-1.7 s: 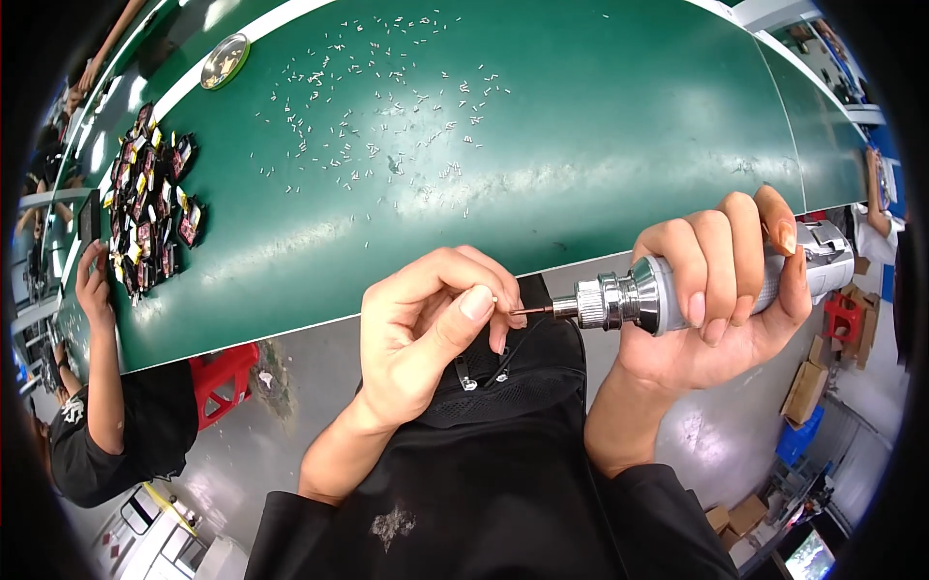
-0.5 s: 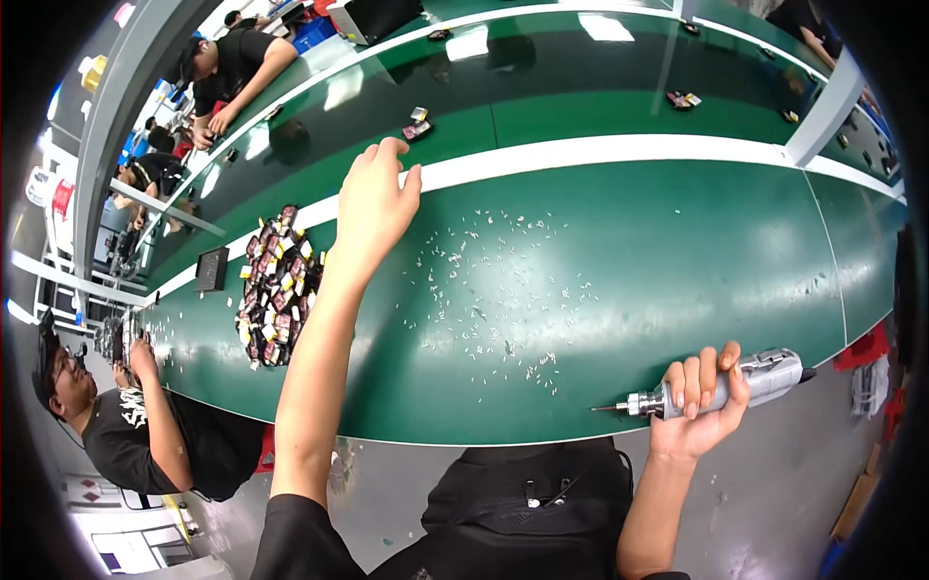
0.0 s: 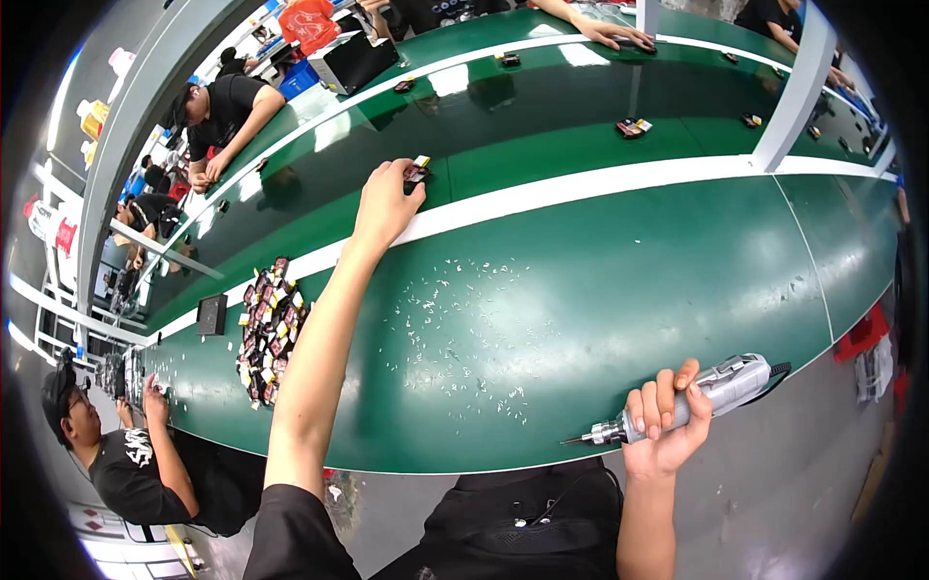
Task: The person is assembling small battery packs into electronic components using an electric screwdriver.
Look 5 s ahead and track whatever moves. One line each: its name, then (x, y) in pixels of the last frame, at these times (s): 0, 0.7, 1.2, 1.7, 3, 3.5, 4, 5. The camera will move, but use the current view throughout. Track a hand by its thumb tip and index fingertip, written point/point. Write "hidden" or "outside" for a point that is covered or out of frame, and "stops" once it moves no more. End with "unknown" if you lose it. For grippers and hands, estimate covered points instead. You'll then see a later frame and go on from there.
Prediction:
silver electric screwdriver: (682, 405) (647, 461) (682, 461) (707, 401) (679, 403) (665, 413) (668, 414) (651, 461)
small black component with battery pack: (415, 173) (609, 411) (612, 424) (614, 424) hidden hidden hidden hidden
left hand: (420, 188)/(411, 168) (584, 415)/(601, 398) (584, 443)/(604, 412) (577, 449)/(601, 416) (283, 353)/(271, 330) (373, 353)/(376, 341) (439, 401)/(441, 400) (536, 474)/(540, 473)
right hand: (696, 381)/(685, 385) (642, 445)/(633, 443) (690, 451)/(681, 449) (748, 372)/(721, 371) (712, 379)/(698, 379) (693, 385)/(680, 388) (694, 387)/(680, 389) (718, 437)/(700, 426)

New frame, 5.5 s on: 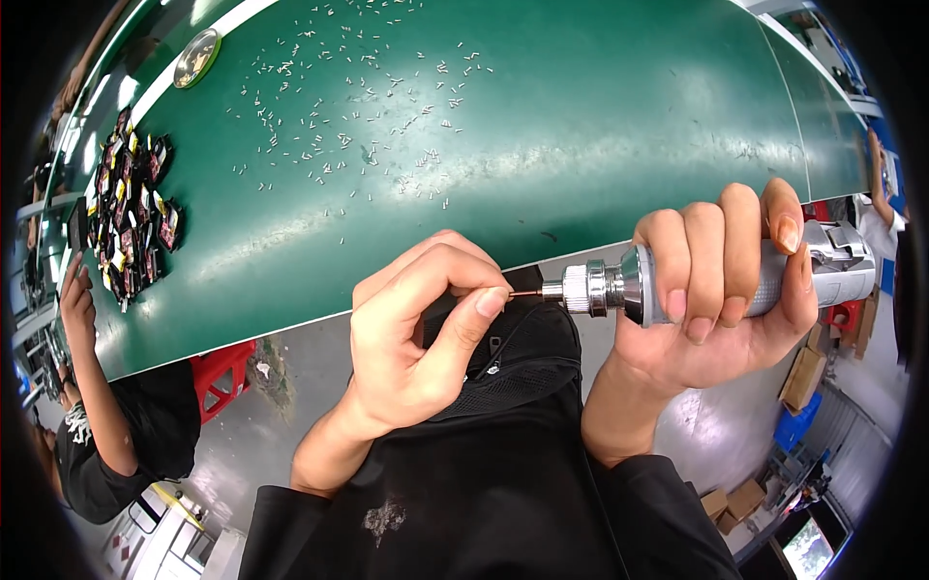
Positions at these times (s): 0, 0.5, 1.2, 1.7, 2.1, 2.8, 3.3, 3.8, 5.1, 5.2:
silver electric screwdriver: (711, 278) (706, 224) (682, 191) (696, 247) (661, 275) (755, 268) (749, 180) (742, 171) (685, 195) (688, 197)
small black component with battery pack: hidden hidden outside (566, 138) (588, 207) (589, 217) (588, 216) (596, 218) hidden hidden
tiny silver screw: (511, 294) (515, 248) (503, 242) (543, 317) hidden hidden hidden hidden hidden hidden
left hand: (496, 288)/(492, 291) (390, 177)/(414, 163) outside (507, 149)/(581, 96) (547, 222)/(595, 184) (542, 250)/(570, 193) (536, 253)/(569, 202) (541, 253)/(574, 204) (228, 130)/(222, 108) (229, 127)/(224, 107)
right hand: (815, 264)/(789, 234) (783, 193)/(766, 180) (692, 165)/(680, 166) (713, 222)/(698, 224) (665, 254)/(646, 259) (793, 267)/(766, 255) (817, 167)/(787, 149) (786, 148)/(752, 162) (712, 158)/(696, 161) (713, 158)/(696, 162)

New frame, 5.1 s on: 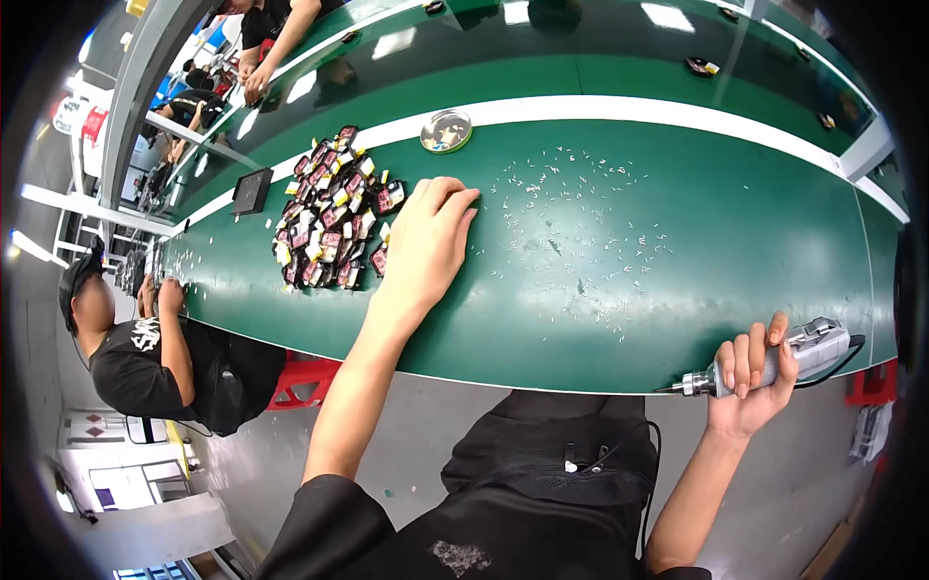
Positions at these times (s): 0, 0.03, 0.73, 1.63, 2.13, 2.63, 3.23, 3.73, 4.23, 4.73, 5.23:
silver electric screwdriver: (764, 364) (765, 365) (766, 376) (753, 419) (775, 380) (769, 360) (771, 391) (737, 413) (736, 410) (739, 407) (788, 412)
small black component with battery pack: hidden hidden hidden hidden hidden (646, 60) (717, 270) (713, 351) (715, 360) (715, 358) (709, 366)
tiny silver screw: hidden hidden hidden (635, 413) (658, 377) (663, 368) (675, 409) hidden hidden hidden hidden
left hand: (468, 214)/(471, 195) (469, 211)/(472, 194) (552, 313)/(549, 321) (629, 407)/(625, 413) (619, 336)/(622, 320) (646, 77)/(624, 51) (690, 277)/(725, 246) (687, 361)/(705, 338) (686, 379)/(715, 354) (689, 382)/(707, 352) (673, 381)/(710, 351)
right hand: (786, 339)/(776, 340) (787, 339)/(776, 341) (798, 348)/(786, 348) (811, 407)/(797, 394) (808, 360)/(799, 356) (779, 342)/(771, 340) (777, 378)/(766, 375) (734, 395)/(727, 394) (724, 397)/(716, 394) (718, 398)/(713, 391) (796, 412)/(780, 404)

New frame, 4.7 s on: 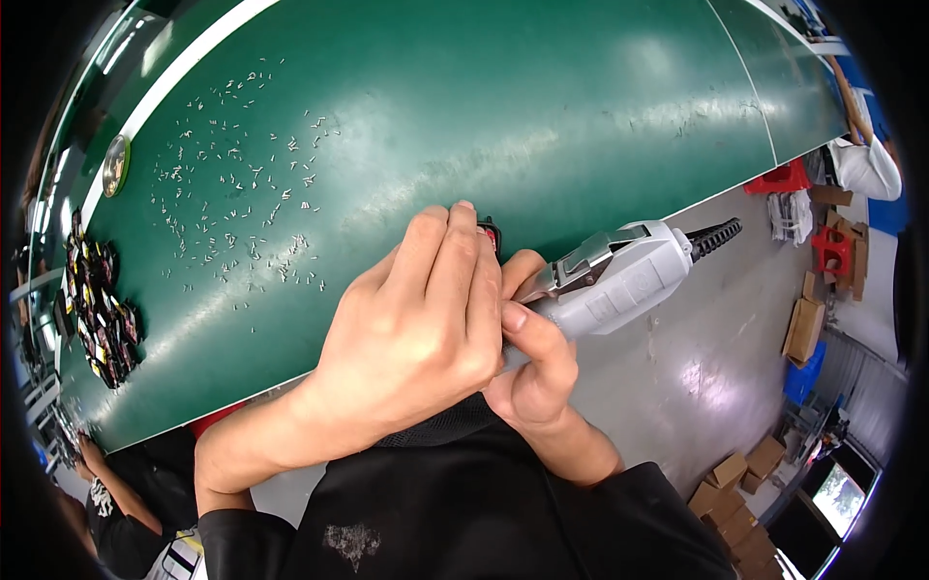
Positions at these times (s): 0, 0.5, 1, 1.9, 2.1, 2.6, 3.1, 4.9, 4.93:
silver electric screwdriver: (559, 304) (648, 316) (663, 213) (663, 211) (665, 251) (595, 230) (578, 227) (548, 420) (541, 419)
left hand: (459, 292)/(465, 241) (439, 297)/(469, 238) (440, 292)/(463, 245) (448, 288)/(475, 238) (437, 298)/(461, 249) (91, 321)/(76, 304) (164, 232)/(156, 219) (357, 411)/(360, 400) (355, 411)/(362, 402)
right hand: (510, 306)/(499, 297) (665, 313)/(624, 304) (788, 176)/(715, 156) (676, 146)/(617, 187) (632, 278)/(599, 238) (642, 191)/(614, 192) (616, 174)/(596, 186) (716, 436)/(678, 399) (709, 442)/(671, 405)

